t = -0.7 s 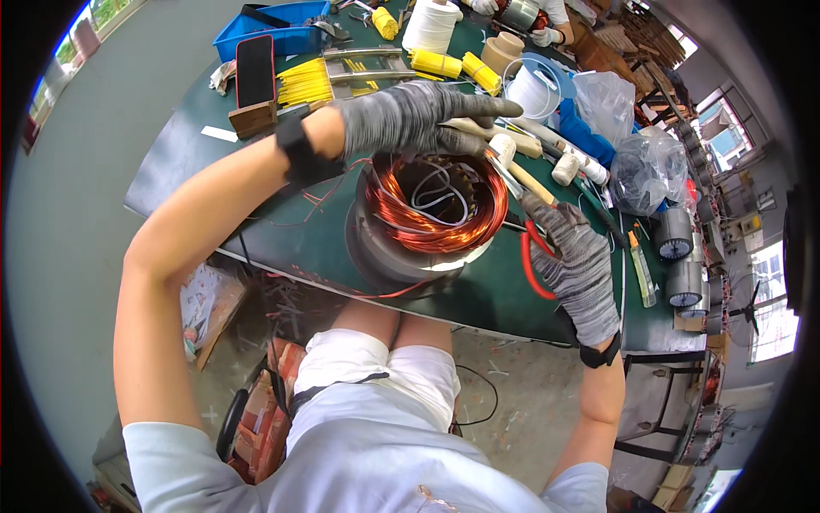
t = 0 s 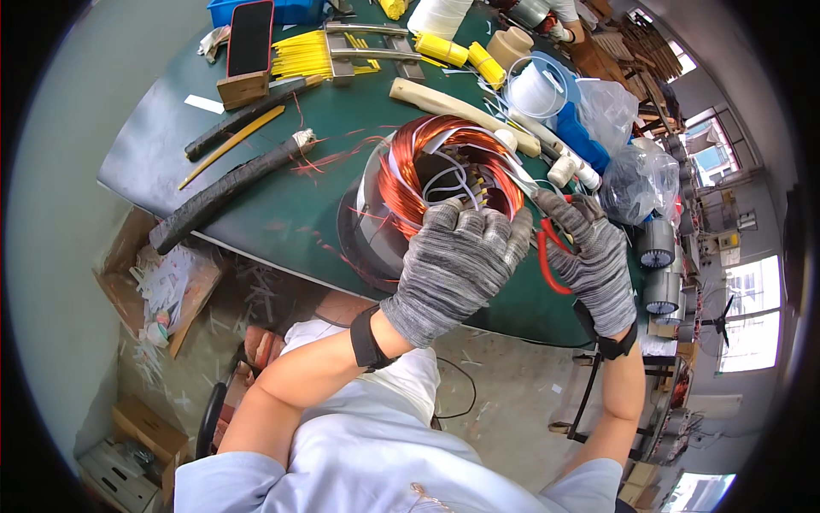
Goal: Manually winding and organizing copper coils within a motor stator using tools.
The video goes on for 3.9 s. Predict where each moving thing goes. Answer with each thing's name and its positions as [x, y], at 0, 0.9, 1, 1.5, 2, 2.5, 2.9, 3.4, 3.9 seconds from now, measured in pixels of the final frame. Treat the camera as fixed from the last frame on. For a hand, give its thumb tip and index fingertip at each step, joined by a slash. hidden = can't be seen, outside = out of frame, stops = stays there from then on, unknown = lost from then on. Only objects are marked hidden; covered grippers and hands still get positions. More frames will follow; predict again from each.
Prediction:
motor stator with copper coils: [436, 195] [437, 191] [437, 194] [450, 202] [440, 201] [433, 195] [435, 177] stops
large red-handled scissors: [543, 215] [546, 182] [540, 178] [530, 243] [518, 233] [529, 199] [546, 204] [548, 162] [583, 227]
left hand: [490, 247]/[521, 213] [493, 252]/[524, 216] [494, 251]/[518, 216] [437, 129]/[459, 97] [466, 137]/[484, 124] [476, 140]/[506, 111] [491, 231]/[515, 197] [494, 247]/[511, 217] [483, 248]/[518, 220]
right hand: [549, 238]/[541, 197] [564, 188]/[520, 160] [559, 187]/[516, 157] [522, 249]/[537, 213] [502, 239]/[517, 203] [529, 218]/[530, 178] [558, 217]/[536, 180] [564, 174]/[548, 151] [573, 236]/[579, 200]

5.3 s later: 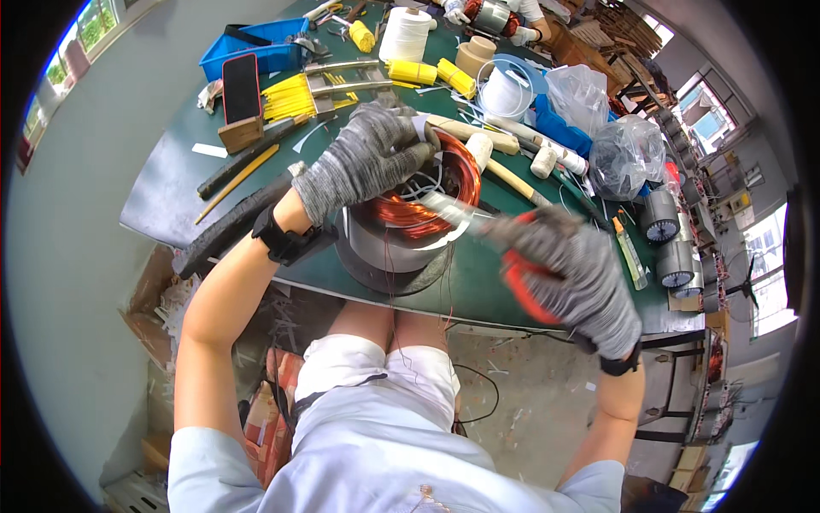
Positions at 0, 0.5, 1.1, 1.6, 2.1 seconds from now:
motor stator with copper coils: [410, 199] [420, 203] [425, 208] [417, 208] [404, 196]
large red-handled scissors: [500, 235] [502, 153] [491, 159] [488, 161] [535, 247]
left hand: [424, 146]/[428, 146] [427, 151]/[427, 148] [427, 156]/[425, 150] [422, 144]/[420, 137] [177, 237]/[168, 200]
right hand: [515, 275]/[491, 231] [507, 172]/[513, 156] [490, 188]/[486, 171] [492, 188]/[486, 170] [533, 262]/[535, 232]

